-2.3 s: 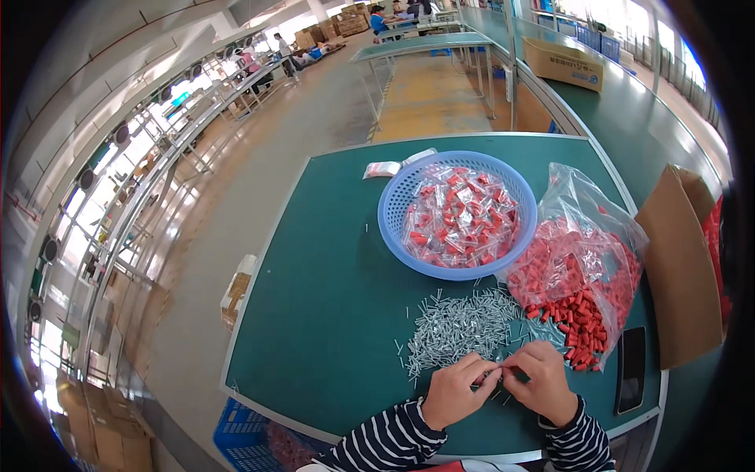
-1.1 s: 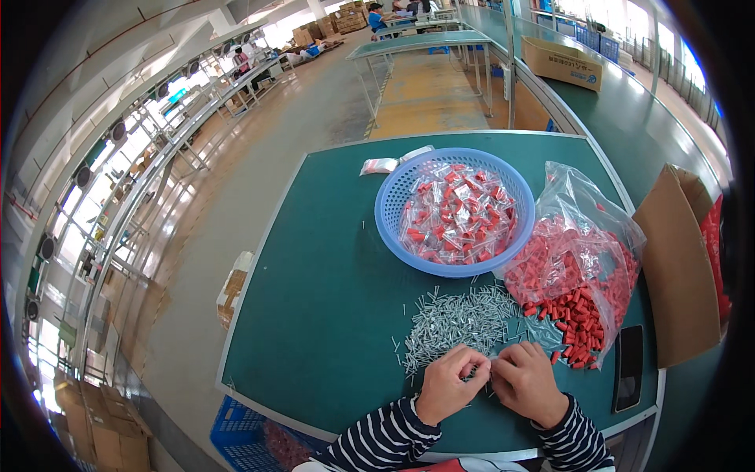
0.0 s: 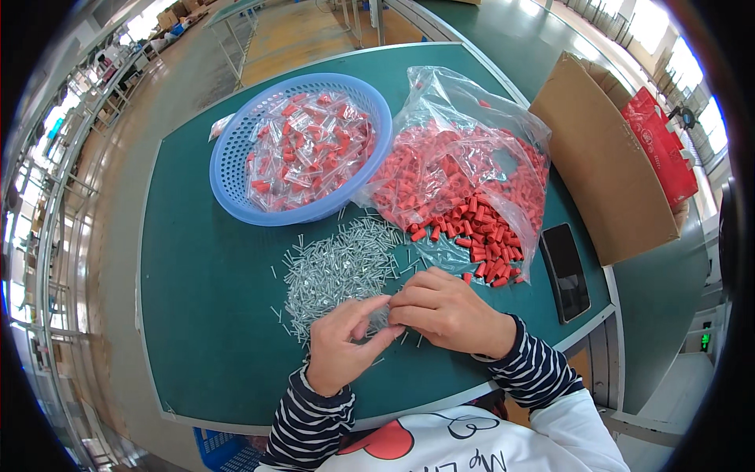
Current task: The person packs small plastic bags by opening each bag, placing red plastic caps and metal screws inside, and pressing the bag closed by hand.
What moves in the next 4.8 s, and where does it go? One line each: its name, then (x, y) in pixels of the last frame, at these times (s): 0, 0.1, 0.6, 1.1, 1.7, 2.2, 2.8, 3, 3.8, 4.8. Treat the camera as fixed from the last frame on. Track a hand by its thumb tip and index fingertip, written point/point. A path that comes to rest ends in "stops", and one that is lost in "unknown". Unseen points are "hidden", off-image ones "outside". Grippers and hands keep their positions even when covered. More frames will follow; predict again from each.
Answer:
small clear zip bag: (379, 321) (376, 318) (363, 308) (371, 309) (384, 318) (395, 319) (401, 319) (401, 317) (394, 325) (388, 321)
pair of red plastic caps: hidden hidden hidden hidden hidden (450, 283) (429, 284) (430, 285) (389, 330) (375, 327)
left hand: (395, 330)/(387, 297) (389, 327)/(381, 297) (377, 316)/(361, 288) (387, 317)/(371, 290) (401, 324)/(390, 295) (408, 329)/(396, 299) (413, 332)/(403, 302) (416, 330)/(403, 301) (414, 328)/(404, 298) (409, 321)/(389, 315)
right hand: (407, 327)/(397, 319) (407, 323)/(397, 315) (402, 327)/(407, 316) (408, 319)/(412, 308) (400, 320)/(399, 310) (474, 291)/(465, 278) (441, 293)/(430, 271) (438, 297)/(428, 276) (421, 330)/(400, 313) (408, 325)/(399, 311)

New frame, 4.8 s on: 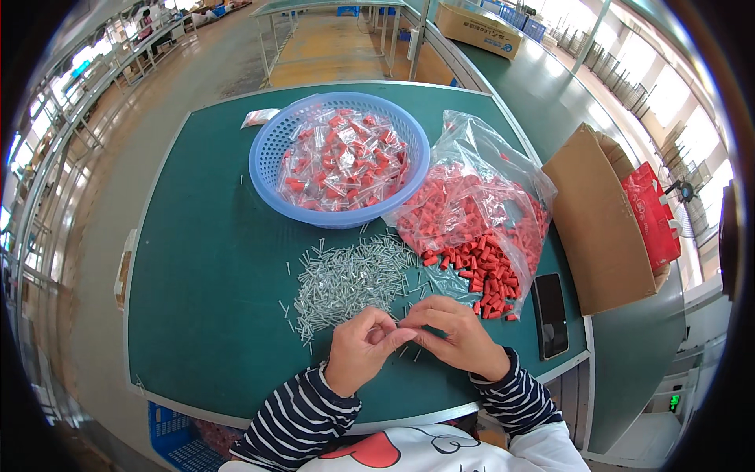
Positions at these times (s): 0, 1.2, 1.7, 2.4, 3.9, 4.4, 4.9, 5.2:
small clear zip bag: (392, 333) (399, 287) hidden hidden hidden hidden hidden hidden
small clear zip bag: hidden hidden hidden (400, 320) (396, 326) (391, 323) (390, 323) (388, 310)
pair of red plastic caps: (379, 336) (396, 290) hidden hidden hidden hidden hidden hidden
left hand: (411, 335)/(392, 328) (387, 314)/(384, 297) (400, 325)/(396, 291) (393, 326)/(395, 308) (390, 332)/(390, 325) (379, 324)/(374, 323) (381, 325)/(378, 327) (376, 307)/(371, 307)
right hand: (410, 338)/(405, 324) (408, 283)/(404, 277) (386, 341)/(380, 328) (409, 313)/(407, 311) (407, 332)/(406, 325) (405, 333)/(406, 325) (403, 336)/(399, 322) (403, 334)/(397, 319)

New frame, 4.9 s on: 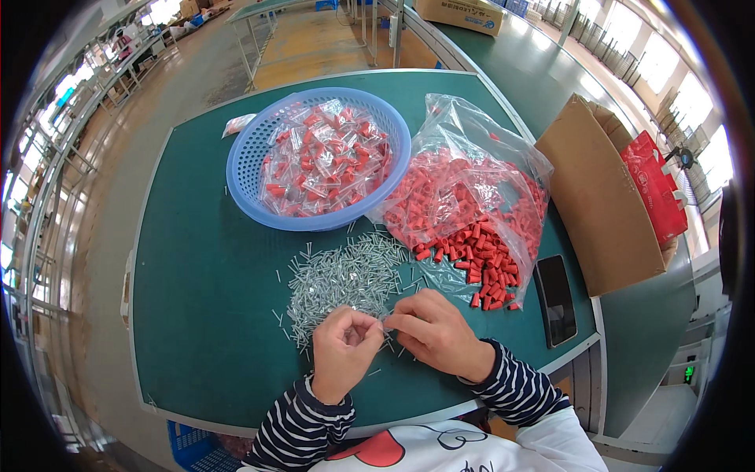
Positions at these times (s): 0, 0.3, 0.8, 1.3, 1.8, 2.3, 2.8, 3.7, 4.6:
small clear zip bag: (385, 323) (381, 311) (377, 325) (355, 319) (365, 318) (382, 329) (375, 325) (387, 326) (371, 329)
few silver screws: hidden hidden hidden (380, 331) (385, 320) (405, 296) (418, 291) (393, 315) (373, 338)
left hand: (377, 326)/(373, 328) (368, 309)/(363, 309) (391, 336)/(379, 300) (372, 324)/(353, 296) (376, 326)/(361, 297) (400, 337)/(389, 308) (391, 330)/(380, 302) (400, 332)/(390, 308) (360, 324)/(363, 304)
right hand: (400, 336)/(392, 323) (399, 334)/(390, 320) (408, 336)/(393, 323) (384, 338)/(395, 328) (394, 330)/(396, 322) (414, 298)/(406, 301) (421, 296)/(418, 296) (402, 323)/(401, 316) (401, 301)/(401, 297)

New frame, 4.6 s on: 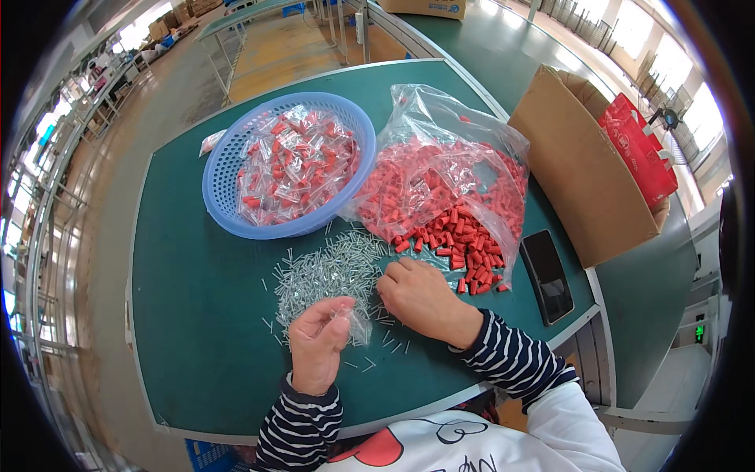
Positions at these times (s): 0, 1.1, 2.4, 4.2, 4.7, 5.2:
small clear zip bag: (356, 327) (382, 326) (382, 324) (382, 325) (368, 294) hidden
pair of red plastic caps: hidden (454, 258) (385, 326) (383, 324) (377, 297) hidden
few silver screws: (360, 335) (383, 330) hidden hidden hidden hidden
left hand: (344, 322)/(346, 302) (395, 335)/(383, 310) (395, 330)/(382, 304) (374, 328)/(372, 323) (362, 316)/(359, 299) (376, 325)/(356, 282)
right hand: (387, 295)/(387, 291) (455, 268)/(451, 252) (406, 325)/(389, 309) (393, 324)/(391, 316) (373, 302)/(370, 295) (364, 338)/(357, 323)

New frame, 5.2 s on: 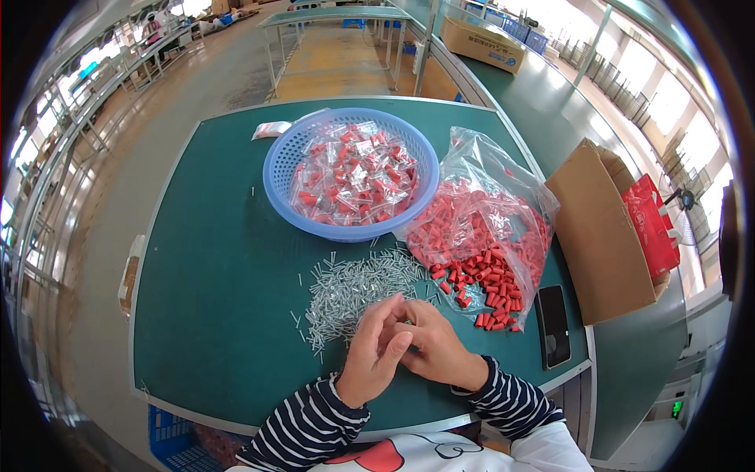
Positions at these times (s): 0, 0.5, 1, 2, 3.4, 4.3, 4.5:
small clear zip bag: hidden (405, 330) (400, 333) (404, 339) (401, 339) (394, 337) (391, 337)
left hand: (408, 338)/(395, 296) (395, 328)/(398, 320) (392, 338)/(386, 336) (396, 336)/(395, 315) (393, 340)/(394, 332) (382, 339)/(380, 337) (383, 336)/(381, 337)
right hand: (389, 350)/(387, 334) (413, 323)/(412, 316) (413, 332)/(405, 313) (409, 330)/(403, 320) (410, 342)/(412, 334) (408, 344)/(408, 334) (406, 344)/(400, 332)

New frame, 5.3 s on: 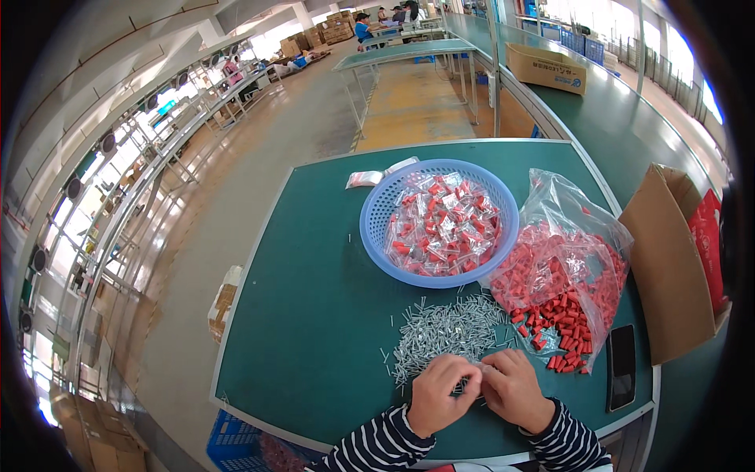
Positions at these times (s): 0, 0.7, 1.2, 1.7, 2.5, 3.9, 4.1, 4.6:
small clear zip bag: (479, 371) (477, 363) (476, 376) (469, 379) (457, 370) (468, 367) (469, 367) (476, 373)
left hand: (477, 373)/(475, 366) (465, 361)/(463, 356) (479, 385)/(485, 358) (475, 385)/(481, 360) (466, 375)/(463, 350) (478, 378)/(474, 353) (479, 379)/(475, 353) (484, 382)/(480, 354)
right hand: (484, 385)/(473, 369) (483, 380)/(493, 371) (481, 386)/(484, 378) (479, 385)/(478, 374) (491, 372)/(498, 365) (513, 358)/(515, 348) (508, 358)/(507, 346) (504, 355)/(506, 349)

